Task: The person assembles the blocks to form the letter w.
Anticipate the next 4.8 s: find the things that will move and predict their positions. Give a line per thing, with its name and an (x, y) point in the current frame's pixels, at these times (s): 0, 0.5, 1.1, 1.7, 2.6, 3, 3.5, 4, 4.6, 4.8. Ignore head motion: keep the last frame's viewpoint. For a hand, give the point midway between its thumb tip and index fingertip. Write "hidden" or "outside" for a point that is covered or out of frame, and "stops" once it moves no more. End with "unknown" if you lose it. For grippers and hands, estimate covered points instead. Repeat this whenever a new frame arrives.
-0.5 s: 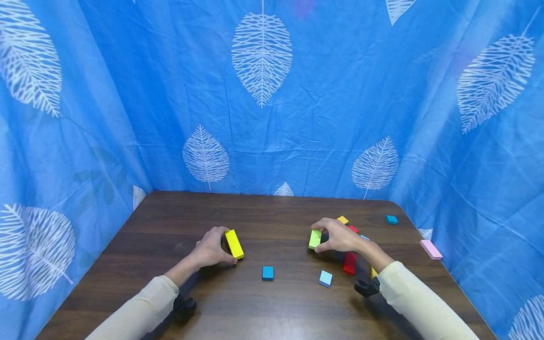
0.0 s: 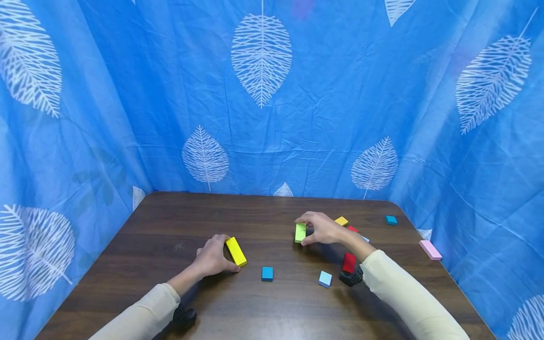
light green block: (300, 232) (279, 226) (256, 226) (238, 226) (236, 230) (234, 231) stops
left hand: (235, 255) (236, 255) (236, 255) (236, 255) (233, 250) (233, 251) (233, 250) (234, 250) (233, 248) (233, 241)
right hand: (300, 233) (278, 227) (255, 228) (239, 226) (240, 226) (236, 227) (234, 229) (233, 229) (236, 224) (242, 220)

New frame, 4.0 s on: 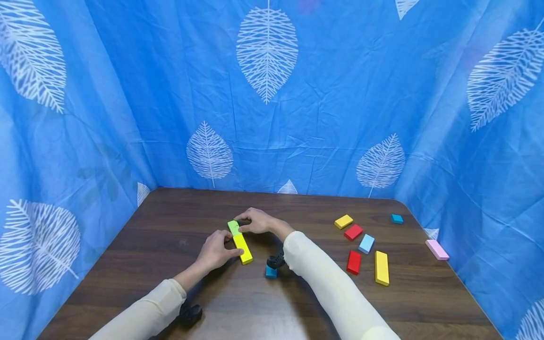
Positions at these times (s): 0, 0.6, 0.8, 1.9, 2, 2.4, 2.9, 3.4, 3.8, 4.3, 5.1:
teal square block: (271, 272) (271, 272) (271, 272) (271, 272) (271, 272) (271, 272) (270, 270) (264, 268) (258, 267) stops
right hand: (237, 226) (240, 221) (247, 216) (274, 239) (275, 242) (277, 265) (275, 274) (268, 272) (262, 271) stops

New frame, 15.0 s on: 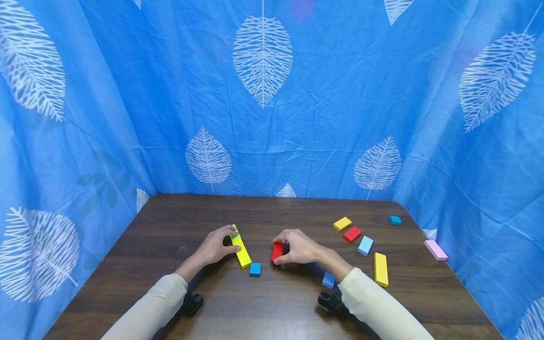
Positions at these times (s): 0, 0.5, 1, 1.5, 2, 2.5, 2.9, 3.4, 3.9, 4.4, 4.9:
red rectangular block: (277, 251) (268, 253) stops
right hand: (274, 254) (265, 256) (263, 255) (266, 253) (266, 254) (267, 254) (269, 252) (284, 243) (299, 232) (313, 226) (330, 219)

